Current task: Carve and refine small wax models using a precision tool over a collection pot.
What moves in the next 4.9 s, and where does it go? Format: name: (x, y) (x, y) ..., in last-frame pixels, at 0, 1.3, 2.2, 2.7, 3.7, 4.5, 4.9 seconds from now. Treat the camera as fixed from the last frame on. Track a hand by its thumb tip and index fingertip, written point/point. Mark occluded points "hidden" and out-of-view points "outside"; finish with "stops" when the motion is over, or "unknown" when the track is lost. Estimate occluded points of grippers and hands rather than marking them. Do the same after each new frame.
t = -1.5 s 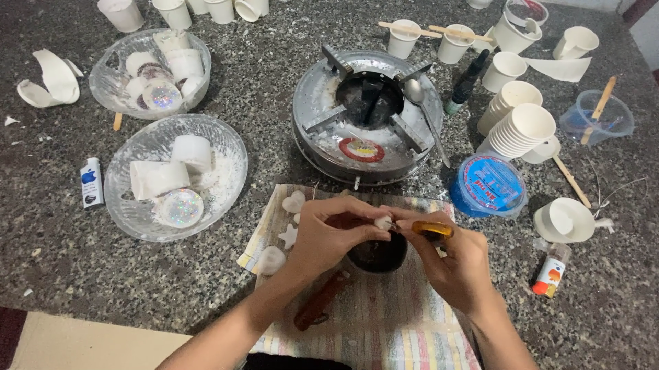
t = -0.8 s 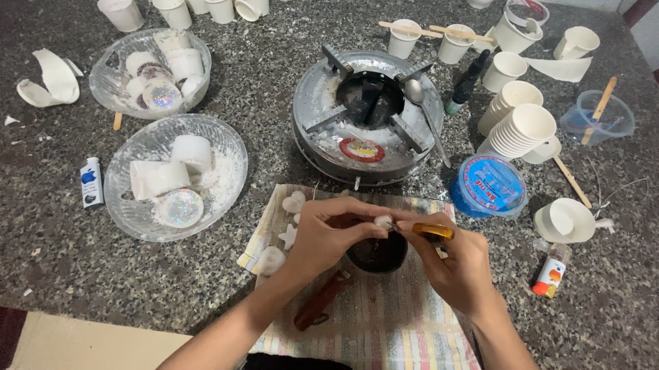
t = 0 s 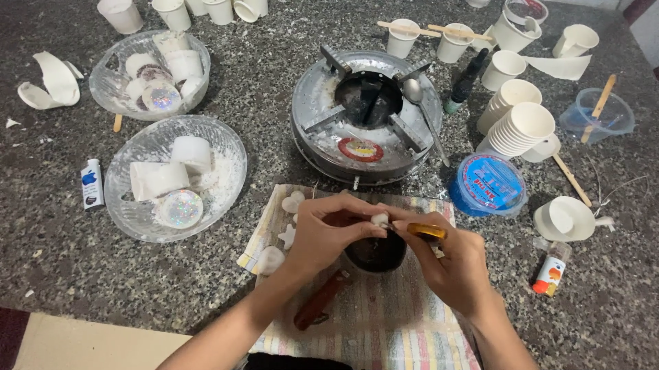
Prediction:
small white wax ball: (380, 220) (378, 223) (368, 217) (362, 212) (379, 214) stops
amber-handled craft knife: (424, 231) (424, 232) (416, 233) (410, 225) (429, 219) (423, 218) (421, 217)
left hand: (384, 231)/(380, 212) (382, 236)/(376, 219) (384, 230)/(368, 211) (382, 222)/(362, 208) (382, 225)/(381, 210) (381, 224)/(381, 199) (379, 224)/(378, 210)
right hand: (406, 233)/(402, 225) (403, 234)/(395, 228) (402, 232)/(392, 228) (401, 228)/(390, 220) (406, 223)/(399, 216) (403, 220)/(397, 209) (401, 220)/(397, 210)

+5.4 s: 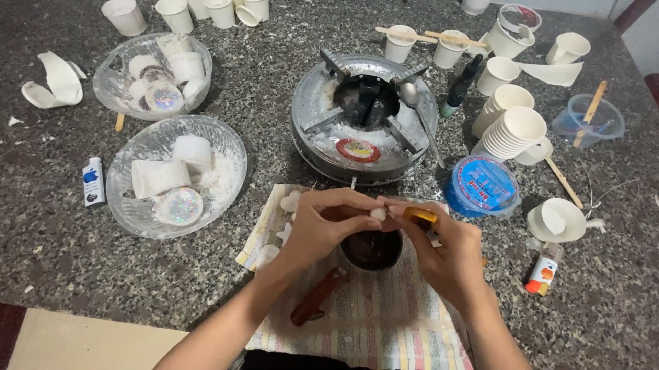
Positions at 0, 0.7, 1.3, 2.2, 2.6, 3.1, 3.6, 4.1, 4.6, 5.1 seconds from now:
amber-handled craft knife: (419, 216) (410, 231) (421, 225) (425, 223) (423, 229) (414, 241) (412, 240) (410, 242) (413, 238) (420, 231)
right hand: (400, 220)/(396, 209) (399, 232)/(385, 213) (402, 224)/(397, 213) (403, 226)/(394, 219) (405, 225)/(393, 221) (406, 236)/(386, 227) (399, 240)/(387, 226) (399, 238)/(384, 219) (399, 237)/(388, 224) (398, 237)/(391, 251)

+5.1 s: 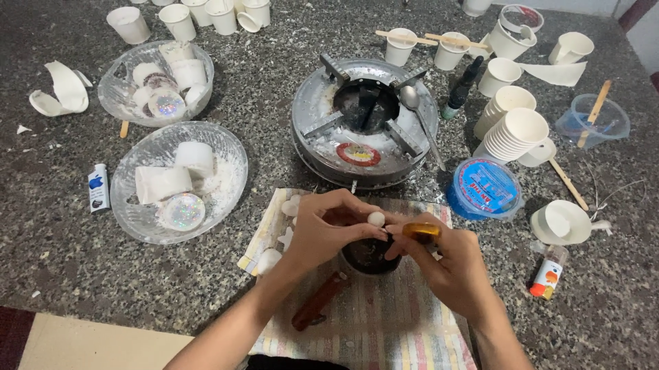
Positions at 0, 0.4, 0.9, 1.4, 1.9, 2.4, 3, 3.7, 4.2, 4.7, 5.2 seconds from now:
amber-handled craft knife: (420, 231) (431, 224) (431, 223) (419, 225) (419, 221) (418, 226) (418, 229) (417, 228) (413, 231) (410, 237) (410, 240)
left hand: (383, 231)/(375, 216) (379, 230)/(377, 215) (379, 226)/(384, 215) (381, 229)/(387, 202) (382, 230)/(382, 216) (382, 234)/(378, 221) (379, 232)/(384, 214) (379, 229)/(385, 211) (380, 230)/(387, 215) (378, 230)/(386, 214) (380, 234)/(383, 221)
right hand: (399, 238)/(391, 252) (411, 229)/(399, 241) (407, 227)/(395, 230) (400, 227)/(390, 210) (401, 223)/(388, 203) (401, 226)/(385, 213) (405, 228)/(390, 212) (410, 231)/(394, 217) (407, 234)/(394, 219) (414, 244)/(390, 226) (422, 248)/(389, 228)

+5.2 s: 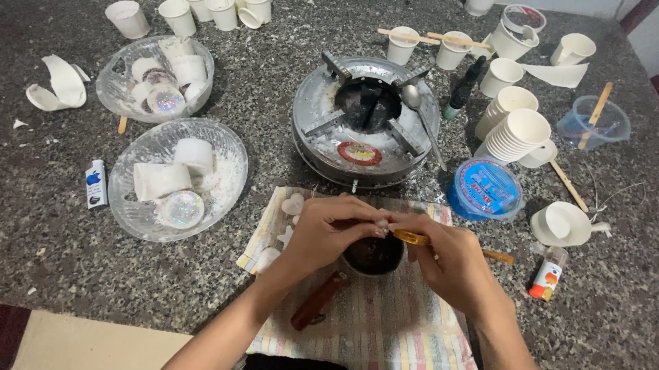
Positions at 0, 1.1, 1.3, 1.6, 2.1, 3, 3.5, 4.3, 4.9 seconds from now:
small white wax ball: (381, 225) (383, 225) (381, 223) (382, 221) (380, 218) (368, 214) stops
amber-handled craft knife: (413, 237) (415, 229) (411, 234) (421, 225) (422, 232) (414, 222) (414, 233) stops
left hand: (383, 231)/(387, 218) (384, 227)/(385, 217) (383, 228)/(382, 213) (383, 227)/(384, 213) (381, 225)/(382, 213) (382, 226)/(372, 207) (381, 222)/(371, 211) (382, 226)/(375, 211) (383, 226)/(376, 214)
right hand: (425, 246)/(392, 225) (408, 233)/(394, 215) (413, 240)/(391, 218) (405, 224)/(389, 212) (409, 228)/(397, 217) (401, 230)/(385, 206) (403, 234)/(404, 238) (408, 238)/(396, 229) (406, 238)/(397, 235)

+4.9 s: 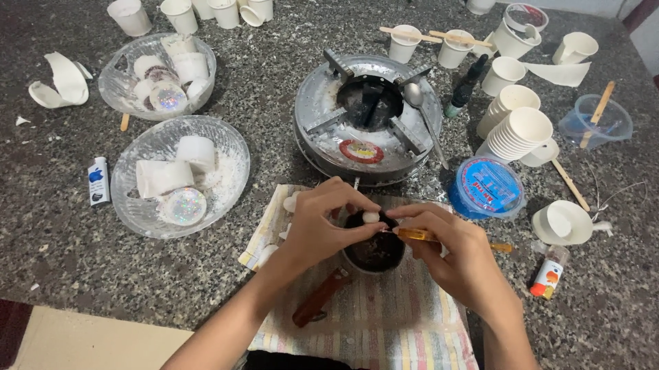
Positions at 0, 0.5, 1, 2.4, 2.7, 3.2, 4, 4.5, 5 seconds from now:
small white wax ball: (371, 217) (371, 216) (374, 211) (387, 221) stops
amber-handled craft knife: (416, 234) (421, 231) (426, 226) (435, 222) (438, 224) (434, 239) (439, 239) (432, 245) (439, 242)
left hand: (384, 224)/(377, 212) (384, 224)/(376, 208) (384, 224)/(379, 201) (388, 227)/(396, 216) (385, 222)/(394, 211) (384, 221)/(394, 209) (386, 223)/(395, 215) (384, 223)/(392, 214) (385, 225)/(390, 215)
right hand: (407, 236)/(398, 233) (413, 234)/(405, 232) (412, 229)/(403, 221) (407, 222)/(401, 216) (402, 221)/(397, 217) (407, 226)/(400, 218) (411, 227)/(402, 222) (410, 235)/(398, 228) (415, 235)/(401, 233)

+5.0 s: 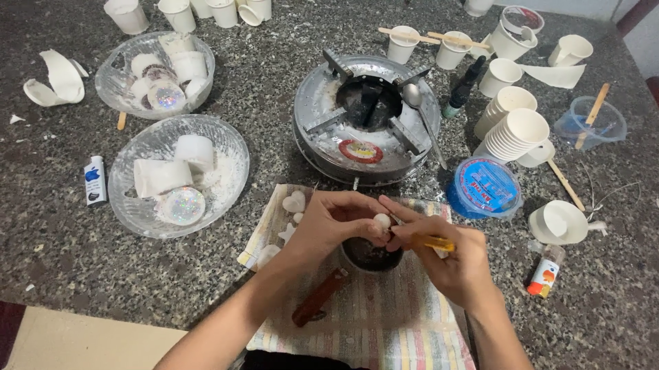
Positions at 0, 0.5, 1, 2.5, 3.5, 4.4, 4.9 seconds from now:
amber-handled craft knife: (436, 243) (427, 230) (421, 239) (412, 235) (424, 222) (420, 226) (431, 218)
left hand: (382, 225)/(387, 215) (387, 236)/(387, 221) (386, 240)/(381, 227) (383, 237)/(375, 224) (387, 237)/(374, 221) (382, 228)/(371, 210) (385, 228)/(374, 214)
right hand: (412, 235)/(398, 233) (410, 230)/(397, 222) (411, 238)/(396, 235) (400, 236)/(385, 220) (402, 226)/(392, 241) (393, 228)/(385, 256) (402, 219)/(393, 249)

